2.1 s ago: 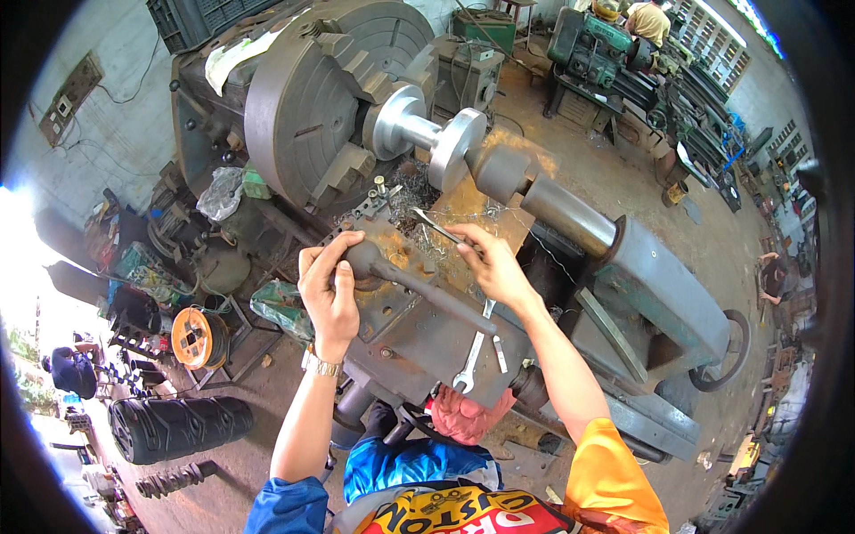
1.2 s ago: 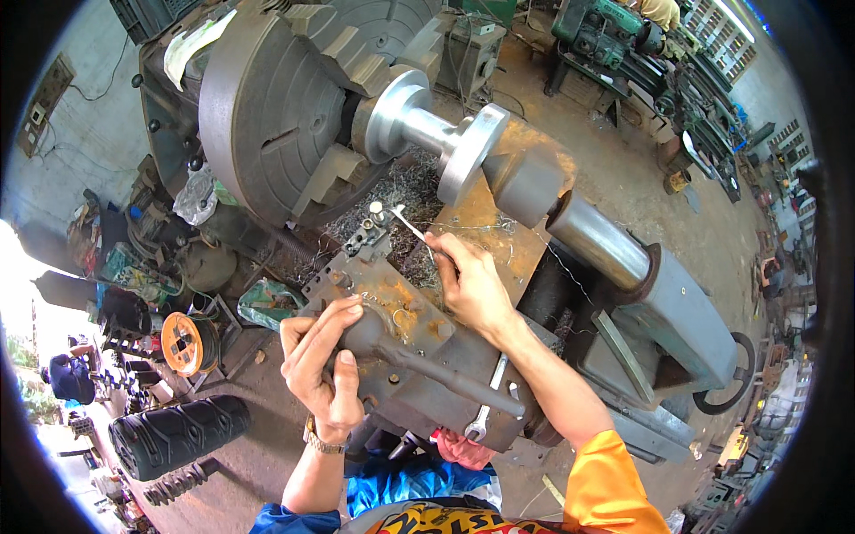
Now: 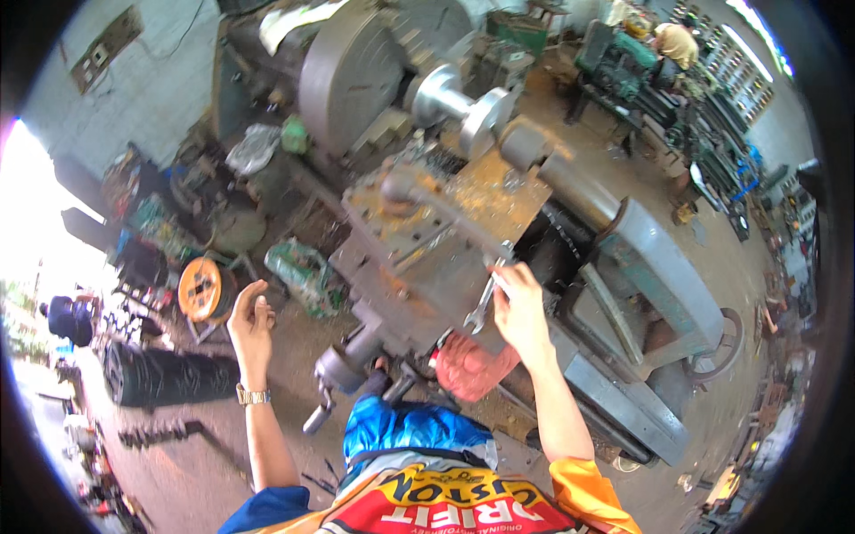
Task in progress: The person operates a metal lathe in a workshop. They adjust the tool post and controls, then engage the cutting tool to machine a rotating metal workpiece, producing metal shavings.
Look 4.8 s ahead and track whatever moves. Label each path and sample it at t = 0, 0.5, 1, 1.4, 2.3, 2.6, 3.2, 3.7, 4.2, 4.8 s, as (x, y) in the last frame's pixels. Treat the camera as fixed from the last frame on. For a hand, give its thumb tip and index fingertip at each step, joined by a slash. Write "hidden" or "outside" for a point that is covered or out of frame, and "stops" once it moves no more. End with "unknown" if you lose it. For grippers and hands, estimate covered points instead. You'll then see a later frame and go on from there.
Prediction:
smaller silver wrench: (496, 267) (471, 260) (474, 251) (475, 261) stops
cross-slide crank handle with dial: (329, 387) (330, 392) (339, 380) (346, 381) (349, 375) (349, 376) (345, 381) (334, 382) (342, 388) (341, 390)
left hand: (264, 296)/(262, 282) (319, 408)/(317, 404) (364, 412)/(348, 418) (370, 415)/(358, 418) (372, 408)/(361, 405) (335, 377)/(329, 378) (335, 384)/(324, 380) (327, 399)/(319, 398) (360, 416)/(353, 412) (364, 420)/(356, 416)
right hand: (502, 288)/(494, 270) (484, 292)/(478, 274) (481, 278)/(482, 271) (500, 325)/(504, 313) (464, 210)/(504, 231) (457, 211)/(509, 229) (453, 213)/(501, 236) (468, 217)/(512, 244) (460, 215)/(505, 237) (462, 213)/(506, 233)

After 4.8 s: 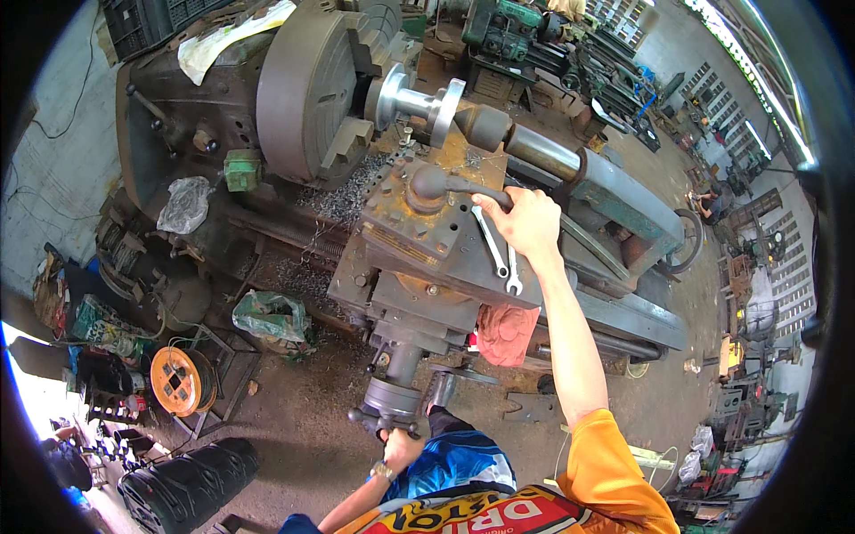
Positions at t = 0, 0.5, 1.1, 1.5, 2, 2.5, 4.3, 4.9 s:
left hand: (415, 435)/(404, 436) (423, 442)/(413, 442) (377, 419)/(363, 423) (417, 431)/(401, 433) (347, 406)/(328, 386) (223, 239)/(219, 247) (322, 400)/(334, 402) (370, 429)/(356, 420)
right hand: (473, 200)/(507, 206) (474, 197)/(512, 206) (473, 191)/(508, 200) (472, 190)/(506, 196) (469, 183)/(499, 186) (478, 187)/(509, 195) (478, 193)/(511, 205) (465, 182)/(499, 190)

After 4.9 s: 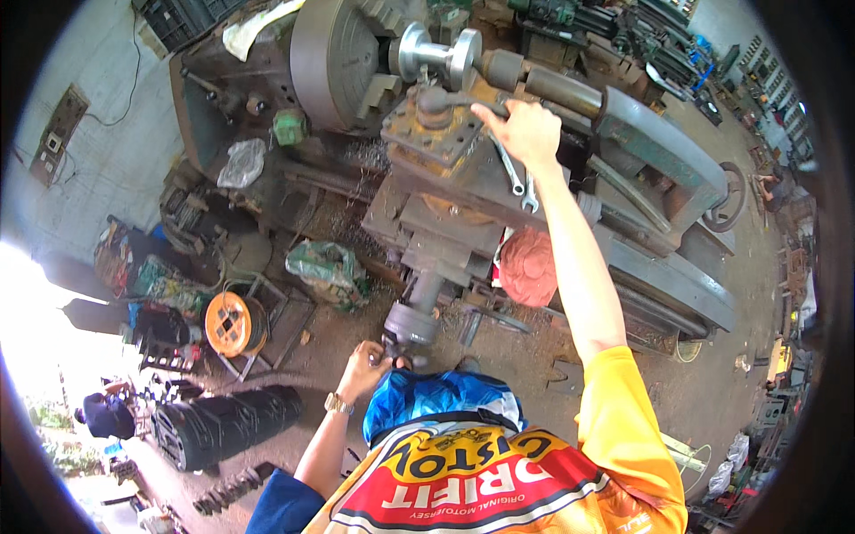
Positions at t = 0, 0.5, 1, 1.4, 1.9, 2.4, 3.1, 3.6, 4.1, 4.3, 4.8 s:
left hand: (393, 363)/(382, 353) (382, 359)/(376, 363) (430, 385)/(422, 389) (421, 380)/(401, 380) (416, 376)/(397, 380) (419, 364)/(406, 366) (393, 367)/(376, 370) (389, 360)/(374, 369) (418, 365)/(401, 371) (400, 374)/(385, 377) (394, 361)/(384, 368)
right hand: (472, 112)/(513, 122) (471, 112)/(507, 122) (478, 120)/(515, 128) (480, 113)/(518, 123) (480, 108)/(518, 121) (480, 106)/(517, 120) (481, 108)/(519, 121) (484, 109)/(523, 122) stops

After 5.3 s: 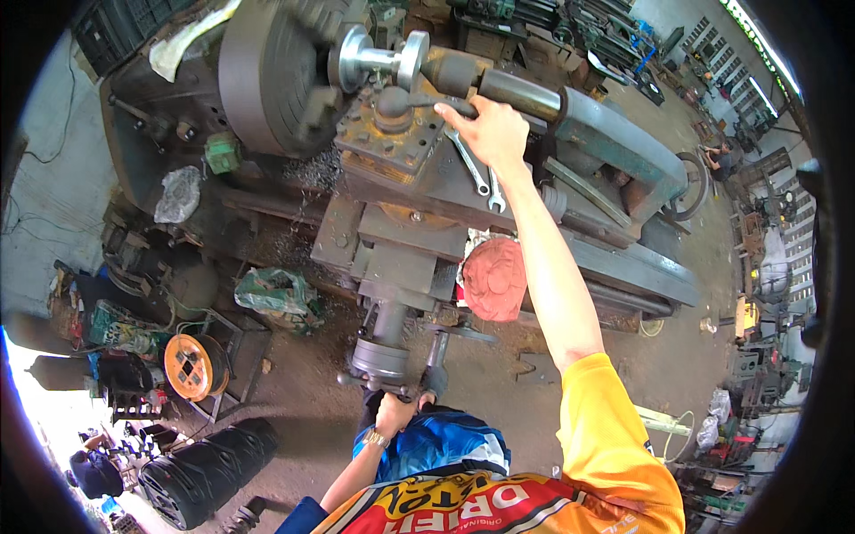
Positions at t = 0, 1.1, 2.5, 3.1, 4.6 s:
cross-slide crank handle with dial: (375, 382) (376, 381) (371, 407) (381, 408) (379, 396)
carriage handwheel: (460, 332) (460, 332) (485, 348) (475, 361) (464, 338)
left hand: (411, 403)/(401, 407) (411, 398)/(405, 402) (408, 413)/(402, 429) (411, 412)/(404, 422) (414, 404)/(401, 404)
right hand: (438, 112)/(470, 109) (487, 326)/(491, 325) (481, 368)/(485, 364) (450, 358)/(451, 362) (462, 343)/(470, 331)

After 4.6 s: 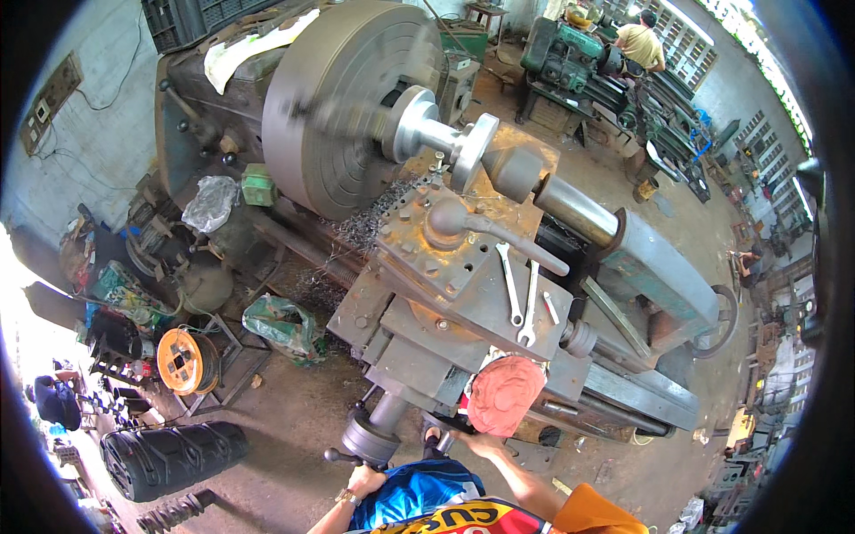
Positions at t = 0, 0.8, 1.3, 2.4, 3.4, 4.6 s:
left hand: (390, 473)/(377, 468) (380, 468)/(374, 469) (337, 464)/(330, 463) (358, 479)/(351, 480) (362, 473)/(354, 474) (355, 472)/(348, 473)
right hand: (452, 435)/(464, 422) (435, 426)/(446, 421) (436, 425)/(450, 418) (435, 426)/(450, 424) (464, 426)/(467, 423) (429, 420)/(435, 404)

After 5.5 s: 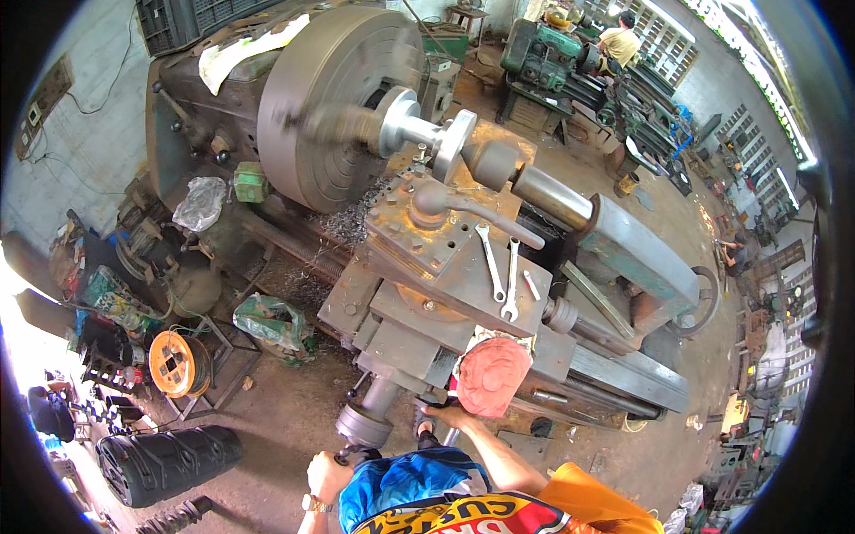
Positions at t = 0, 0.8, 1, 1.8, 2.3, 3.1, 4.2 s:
left hand: (350, 464)/(339, 466) (387, 472)/(374, 473) (387, 473)/(376, 470) (385, 478)/(368, 467) (314, 452)/(312, 449) (342, 471)/(344, 476) (369, 379)/(369, 385)
right hand: (420, 409)/(436, 402) (422, 408)/(449, 400) (435, 416)/(450, 405) (448, 421)/(456, 405) (475, 421)/(483, 411) (444, 460)/(447, 458) (446, 493)/(443, 493)

